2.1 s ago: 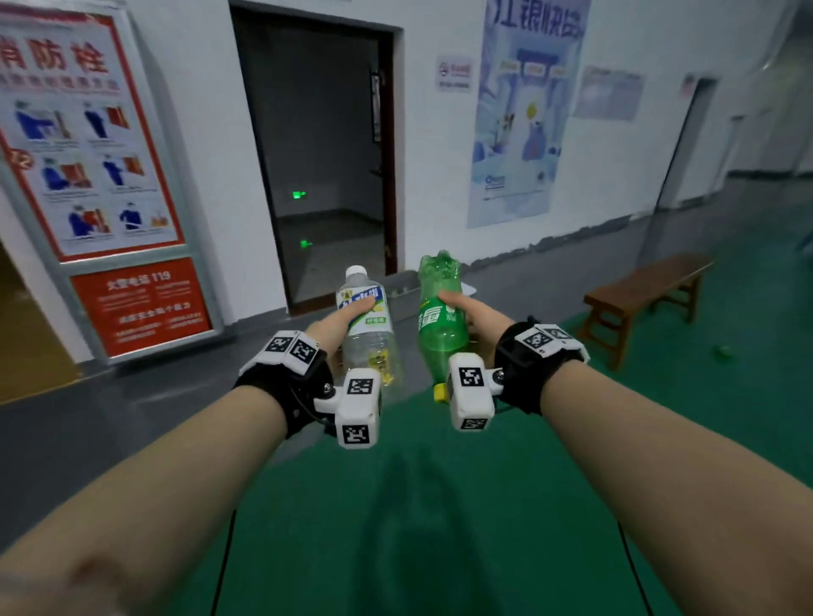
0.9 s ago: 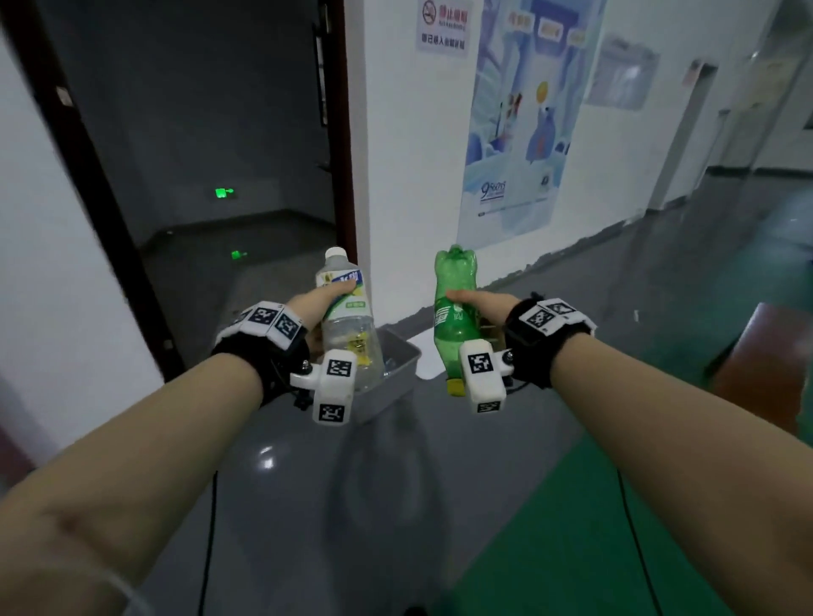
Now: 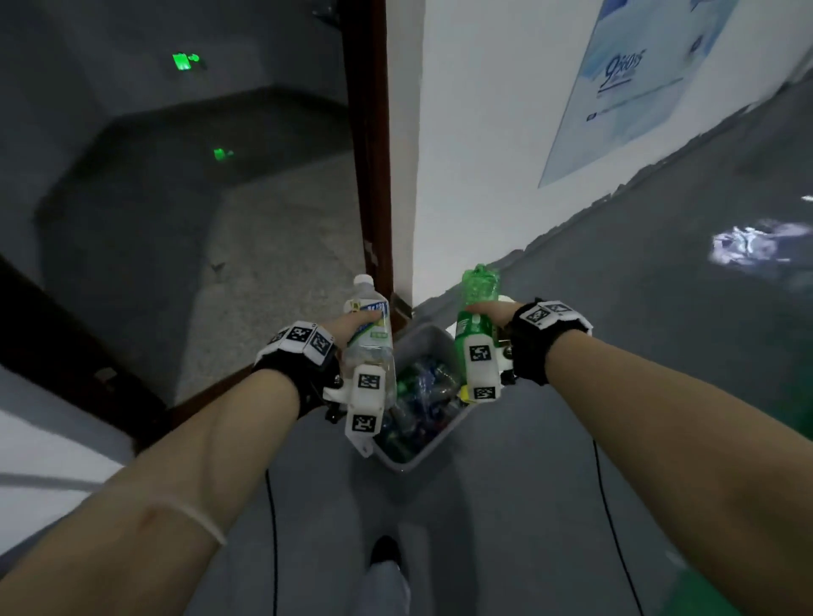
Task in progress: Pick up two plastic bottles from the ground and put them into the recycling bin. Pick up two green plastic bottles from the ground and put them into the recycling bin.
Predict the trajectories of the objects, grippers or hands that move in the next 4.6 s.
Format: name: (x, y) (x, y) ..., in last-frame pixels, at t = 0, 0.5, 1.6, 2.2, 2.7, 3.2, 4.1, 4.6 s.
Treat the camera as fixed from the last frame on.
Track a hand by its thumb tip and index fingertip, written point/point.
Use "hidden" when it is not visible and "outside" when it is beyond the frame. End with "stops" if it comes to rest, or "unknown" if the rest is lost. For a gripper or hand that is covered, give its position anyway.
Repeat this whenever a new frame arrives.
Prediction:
clear bottle with white, green and yellow label: (370, 330) (380, 314) (428, 285) hidden hidden hidden hidden hidden
green soda bottle with yellow cap: (476, 324) (440, 316) hidden hidden hidden hidden hidden hidden
left hand: (384, 314)/(376, 335) (396, 304)/(376, 328) (489, 244)/(487, 248) outside outside unknown
right hand: (458, 308)/(471, 326) (429, 299)/(441, 319) (509, 264)/(506, 261) outside outside unknown

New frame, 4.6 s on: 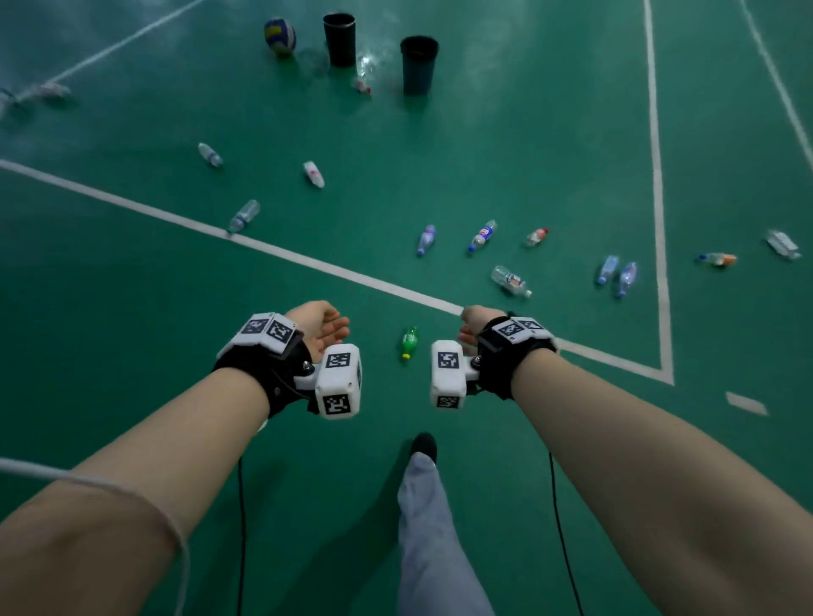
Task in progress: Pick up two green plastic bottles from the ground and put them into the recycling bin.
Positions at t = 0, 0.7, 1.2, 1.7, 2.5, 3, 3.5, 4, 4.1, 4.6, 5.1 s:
green soda bottle with yellow cap: (409, 342) (409, 342) (404, 319) (398, 291) (63, 286) outside outside outside (5, 469) outside outside
green soda bottle with yellow cap: (38, 524) (38, 524) (38, 524) (38, 524) (38, 524) (38, 524) (38, 524) (38, 524) (38, 524) outside outside
left hand: (333, 311)/(338, 313) (364, 288)/(368, 287) unknown
right hand: (463, 305)/(469, 306) (412, 299)/(410, 297) unknown

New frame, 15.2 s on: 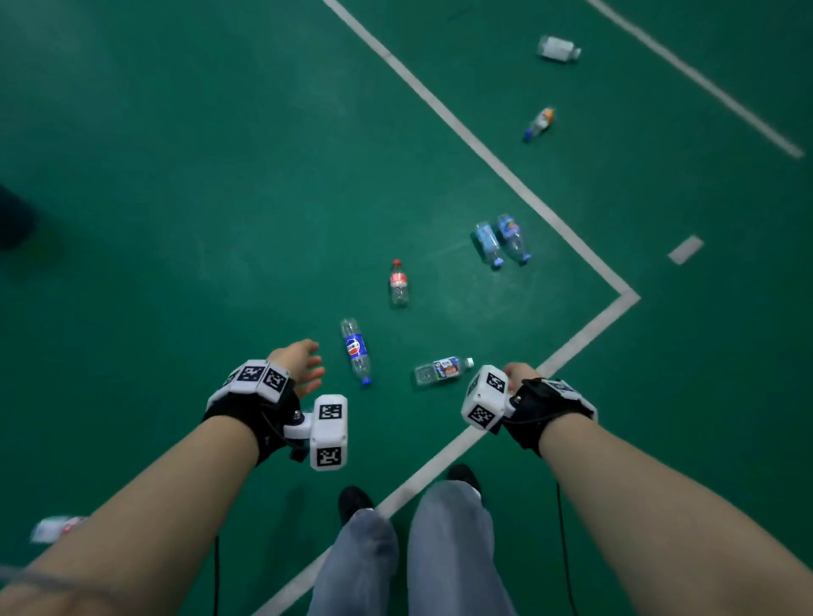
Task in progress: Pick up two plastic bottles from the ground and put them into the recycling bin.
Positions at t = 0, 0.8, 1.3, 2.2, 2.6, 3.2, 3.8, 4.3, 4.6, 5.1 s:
clear Pepsi bottle with blue label and cap: (356, 351) (356, 351) (357, 340) (632, 289) hidden hidden hidden hidden hidden hidden
clear bottle with white cap and dark blue label: (442, 371) (442, 371) (440, 364) (713, 382) hidden hidden hidden hidden hidden hidden
left hand: (318, 347)/(319, 350) (363, 336)/(366, 346) (373, 347)/(370, 349) (660, 299)/(606, 306) unknown
right hand: (501, 370)/(499, 371) (450, 361)/(447, 360) (439, 354)/(438, 357) (728, 345)/(718, 366) unknown

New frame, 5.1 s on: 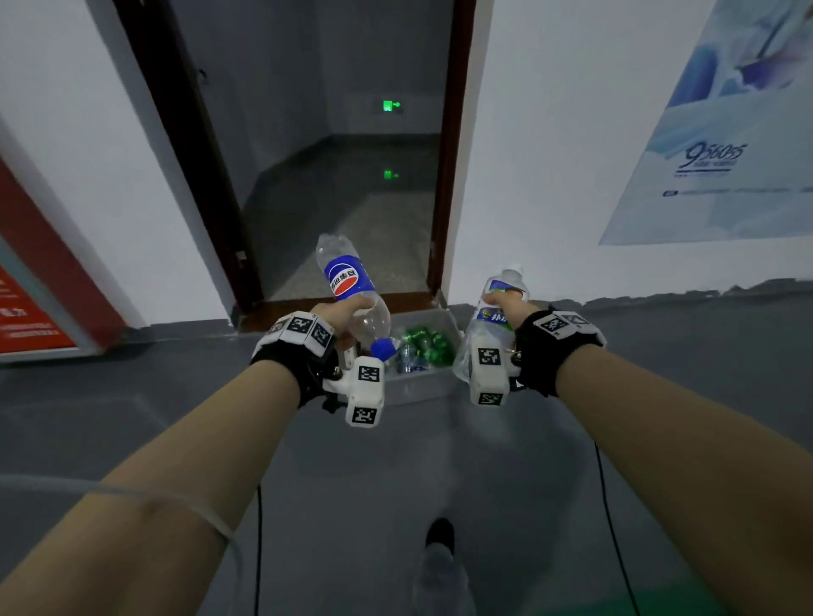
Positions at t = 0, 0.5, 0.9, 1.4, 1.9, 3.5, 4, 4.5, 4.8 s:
clear Pepsi bottle with blue label and cap: (353, 292) (368, 250) (373, 291) (369, 306) (382, 303) hidden hidden hidden hidden
clear bottle with white cap and dark blue label: (492, 321) (445, 268) (427, 309) (409, 317) (419, 306) hidden hidden hidden hidden
left hand: (379, 299)/(360, 319) (382, 253)/(372, 267) (388, 290)/(376, 311) (377, 305)/(368, 321) (391, 308)/(384, 311) outside unknown
right hand: (474, 293)/(486, 304) (437, 249)/(447, 258) (420, 292)/(429, 302) (419, 311)/(416, 317) (421, 309)/(422, 317) unknown

